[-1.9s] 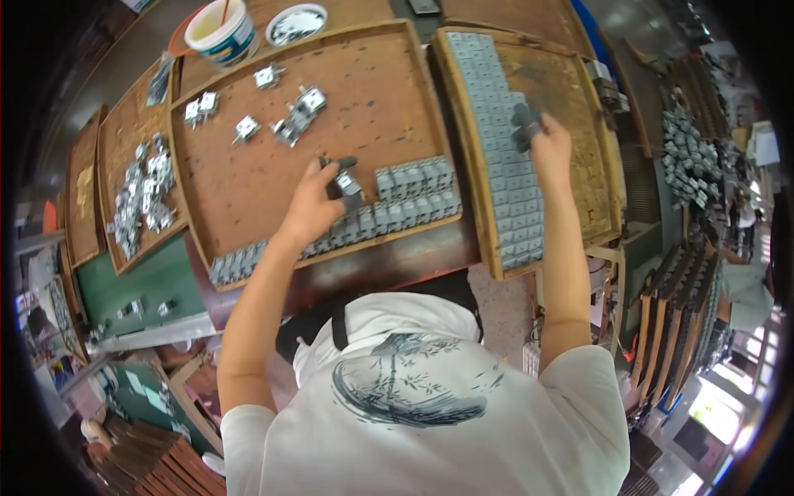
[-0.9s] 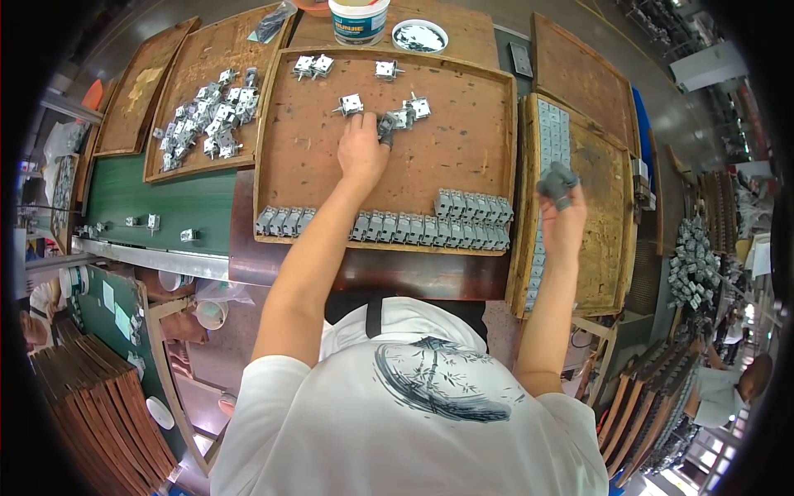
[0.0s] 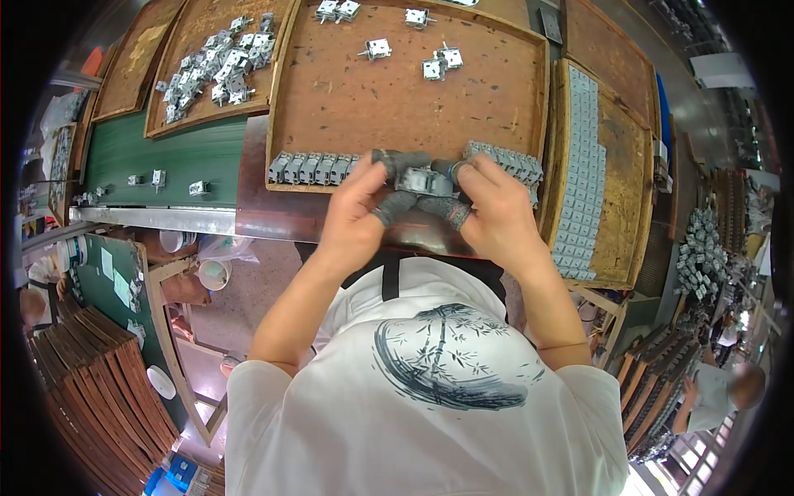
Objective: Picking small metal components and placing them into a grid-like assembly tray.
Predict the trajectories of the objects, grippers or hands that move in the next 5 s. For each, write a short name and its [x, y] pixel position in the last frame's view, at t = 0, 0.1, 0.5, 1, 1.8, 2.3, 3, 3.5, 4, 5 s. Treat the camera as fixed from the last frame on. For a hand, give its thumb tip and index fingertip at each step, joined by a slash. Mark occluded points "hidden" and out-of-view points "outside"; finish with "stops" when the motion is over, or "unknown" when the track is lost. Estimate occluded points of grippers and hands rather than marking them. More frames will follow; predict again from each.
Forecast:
silver metal switch body: [416, 181] [419, 181] [431, 177] [456, 191] [456, 152] [464, 152] stops
silver metal switch body: [377, 50] [377, 50] [377, 50] [377, 50] [377, 50] [379, 50] [365, 153] [398, 185] [410, 171] [451, 182]
gray switch cover: [439, 185] [440, 183] [446, 178] [460, 194] [457, 154] [464, 155] stops
gray switch cover: hidden hidden hidden hidden [596, 158] [617, 161] [444, 158] [418, 188] [424, 173] [451, 189]
left hand: [412, 196]/[422, 164] [417, 197]/[427, 166] [425, 198]/[437, 163] [444, 221]/[458, 164] [434, 163]/[446, 139] [374, 69]/[372, 43] [376, 165]/[375, 142] [398, 200]/[401, 167] [407, 189]/[408, 150] [439, 194]/[455, 152]
right hand: [447, 198]/[456, 181] [448, 198]/[456, 183] [453, 194]/[459, 182] [442, 212]/[451, 196] [599, 158]/[599, 158] [617, 153]/[618, 152] [446, 168]/[448, 144] [427, 201]/[436, 184] [428, 186]/[435, 172] [490, 199]/[490, 183]

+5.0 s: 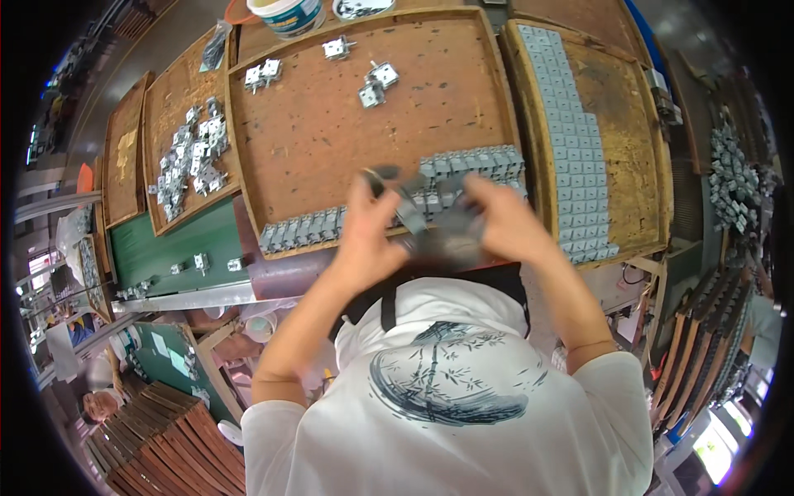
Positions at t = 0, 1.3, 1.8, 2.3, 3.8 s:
silver metal switch body: [411, 216] [411, 175] stops
silver metal switch body: [234, 264] [235, 264] [331, 227] [385, 230] [372, 170]
gray switch cover: [414, 222] [411, 178] stops
gray switch cover: hidden [624, 113] [409, 202] [407, 229] [376, 176]
left hand: [408, 227]/[409, 181] [242, 261]/[231, 258] [339, 240]/[328, 206] [382, 249]/[382, 210] [367, 186]/[377, 150]
right hand: [464, 214]/[463, 194] [622, 105]/[621, 100] [413, 209]/[409, 180] [431, 234]/[429, 219] [566, 143]/[564, 138]

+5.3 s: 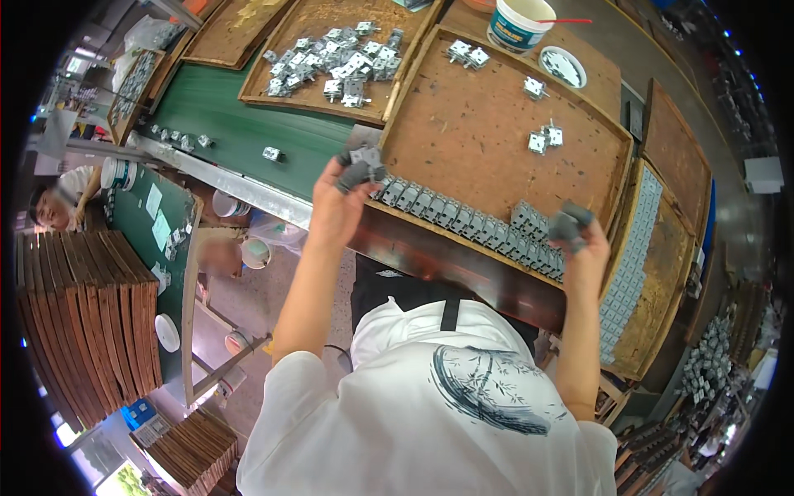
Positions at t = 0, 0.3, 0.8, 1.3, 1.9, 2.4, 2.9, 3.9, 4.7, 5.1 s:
silver metal switch body: [366, 162] [435, 193] [474, 216] [503, 241] [489, 190] [511, 209] stops
silver metal switch body: [272, 154] [272, 154] [272, 154] [272, 154] [272, 154] [272, 154] [288, 163] [518, 249] [508, 230] [495, 197]
gray switch cover: [567, 224] [491, 225] [489, 218] [506, 244] [490, 194] [510, 211] stops
gray switch cover: hidden hidden hidden hidden [644, 284] [641, 282] [612, 246] [520, 251] [505, 235] [492, 201]
left hand: [352, 165]/[359, 148] [431, 203]/[438, 172] [468, 235]/[475, 202] [501, 268]/[518, 212] [471, 198]/[491, 180] [464, 201]/[479, 179] [289, 160]/[285, 153] [490, 273]/[503, 237] [492, 239]/[513, 202] [478, 195]/[498, 183]
right hand: [561, 224]/[567, 207] [486, 240]/[499, 216] [496, 232]/[503, 218] [492, 257]/[504, 243] [648, 276]/[644, 267] [641, 275]/[639, 274] [612, 242]/[616, 229] [519, 265]/[525, 257] [566, 287]/[553, 290] [693, 466]/[644, 455]

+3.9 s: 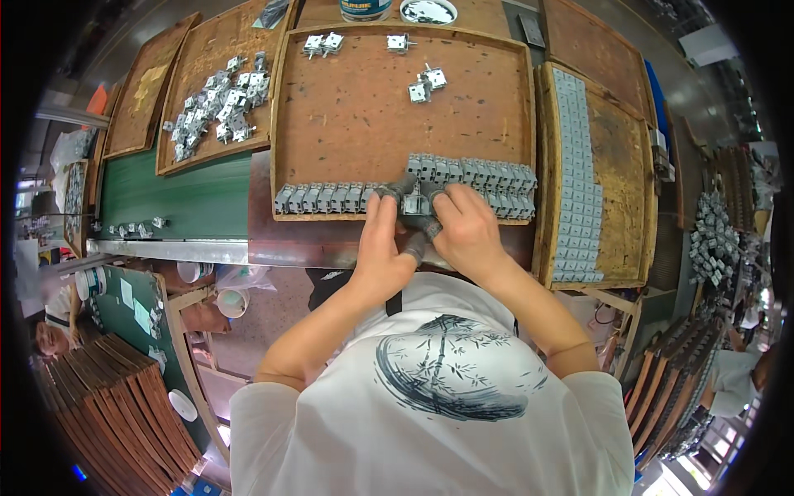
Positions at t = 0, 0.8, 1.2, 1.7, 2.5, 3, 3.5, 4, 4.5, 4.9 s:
silver metal switch body: [413, 203] [396, 190] [394, 163] [401, 164] stops
silver metal switch body: [159, 222] [159, 222] [159, 222] [159, 222] [159, 222] [159, 222] [159, 222] [181, 212] [196, 218] [339, 162]
gray switch cover: [424, 205] [400, 196] [394, 167] [402, 167] stops
left hand: [413, 238]/[409, 197] [401, 203]/[404, 160] [383, 168]/[401, 147] [361, 171]/[374, 135] [311, 190]/[308, 165] [296, 216]/[296, 195] [233, 228]/[227, 212] [188, 215]/[170, 222] [194, 215]/[186, 211] [332, 176]/[324, 151]
right hand: [439, 219]/[439, 208] [475, 222]/[471, 230] [706, 419]/[628, 406] [734, 364]/[626, 389] [706, 392]/[623, 403] [325, 456]/[311, 459] [281, 343]/[259, 318] [243, 373]/[219, 346] [578, 169]/[580, 163] [593, 191]/[596, 190]

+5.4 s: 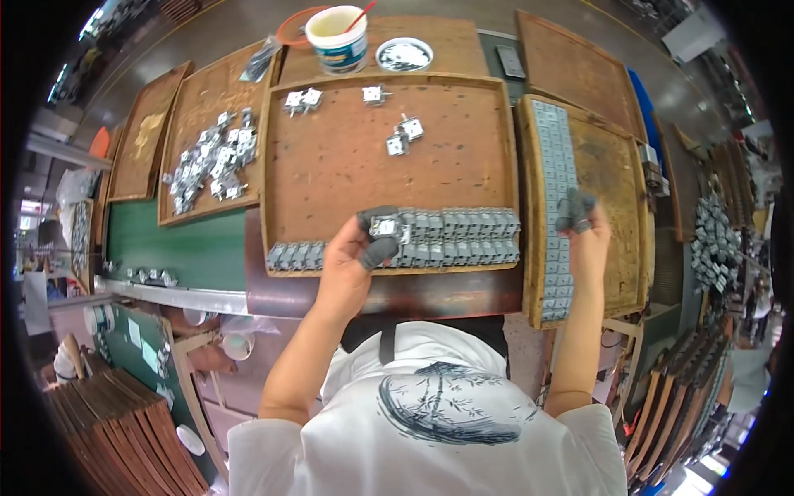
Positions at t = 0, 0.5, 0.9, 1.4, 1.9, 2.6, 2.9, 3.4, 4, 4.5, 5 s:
silver metal switch body: [387, 227] [353, 252] [360, 255] [366, 266] [377, 262] [354, 217] [364, 223] stops
silver metal switch body: [169, 278] [169, 278] [169, 278] [169, 278] [169, 278] [169, 278] [169, 278] [179, 281] [311, 274] [383, 283] [404, 284]
gray switch cover: [572, 207] [398, 247] [383, 254] [376, 268] [380, 267] [354, 221] [364, 225] stops
gray switch cover: hidden hidden hidden hidden hidden [589, 235] [595, 239] [555, 209] [395, 265] [412, 274] [410, 282]
left hand: [390, 244]/[386, 214] [362, 267]/[355, 232] [363, 274]/[363, 239] [375, 287]/[361, 248] [383, 282]/[377, 235] [341, 235]/[360, 203] [297, 236]/[290, 207] [190, 281]/[183, 286] [333, 278]/[329, 241] [392, 295]/[391, 261] [410, 301]/[405, 251]
right hand: [573, 202]/[568, 197] [403, 256]/[406, 227] [400, 264]/[405, 246] [382, 280]/[391, 261] [386, 288]/[398, 271] [592, 242]/[594, 233] [592, 234]/[592, 230] [561, 205]/[561, 190] [394, 278]/[400, 254] [419, 283]/[422, 269] [403, 296]/[417, 274]

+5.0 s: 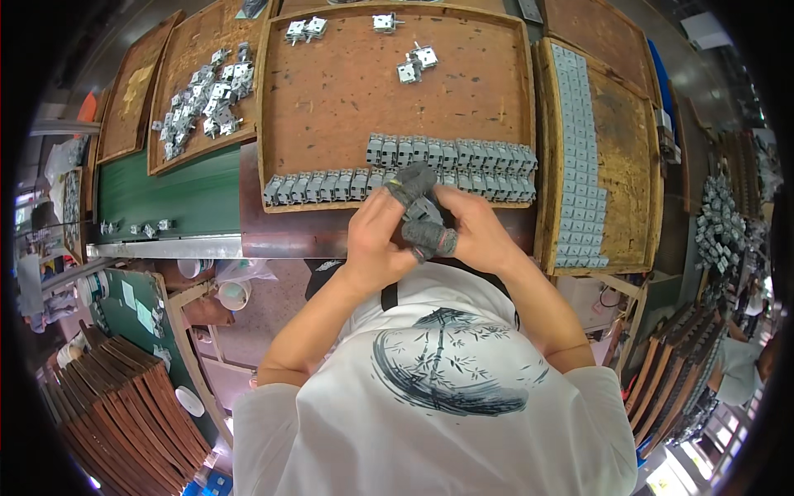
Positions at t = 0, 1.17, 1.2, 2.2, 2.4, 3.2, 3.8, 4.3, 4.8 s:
silver metal switch body: [422, 212] [361, 151] stops
silver metal switch body: [408, 73] [408, 73] [408, 73] [310, 166] [315, 186] [394, 183] [411, 182] [425, 177] [444, 206]
gray switch cover: [424, 215] [361, 153] [361, 153] [361, 153] [361, 153] [361, 153] [361, 153] [361, 153] hidden
gray switch cover: hidden [604, 201] [606, 200] [401, 148] [368, 186] [408, 183] [419, 182] [427, 179] [449, 208]
left hand: [424, 234]/[423, 177] [368, 127]/[381, 97] [380, 115]/[387, 85] [321, 182]/[313, 148] [320, 202]/[313, 166] [367, 207]/[371, 184] [385, 207]/[390, 184] [411, 216]/[395, 177] [410, 225]/[402, 190]
right hand: [417, 228]/[433, 206] [604, 195]/[599, 196] [604, 195]/[599, 195] [402, 157]/[400, 138] [367, 200]/[376, 175] [413, 194]/[420, 178] [417, 186]/[433, 174] [414, 190]/[426, 179] [463, 197]/[457, 190]

